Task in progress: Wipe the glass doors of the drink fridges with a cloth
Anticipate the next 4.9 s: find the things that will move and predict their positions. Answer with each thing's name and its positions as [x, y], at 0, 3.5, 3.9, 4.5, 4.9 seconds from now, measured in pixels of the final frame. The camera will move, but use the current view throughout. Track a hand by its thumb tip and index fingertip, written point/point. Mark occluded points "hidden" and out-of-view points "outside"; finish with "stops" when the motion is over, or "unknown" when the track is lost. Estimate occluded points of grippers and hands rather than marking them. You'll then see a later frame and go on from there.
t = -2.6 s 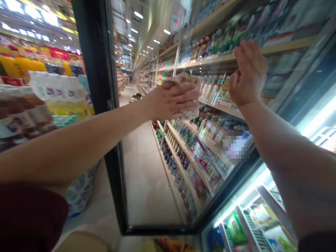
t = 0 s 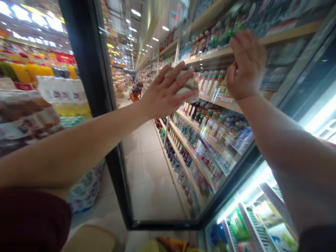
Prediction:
cream patterned cloth: [185, 84] hidden hidden [273, 194] [320, 173]
glass fridge door with black frame: [184, 115] outside stops
left hand: [184, 106]/[192, 93] [222, 147]/[231, 138] [222, 143]/[233, 136] [262, 196]/[276, 177] [276, 177]/[300, 158]

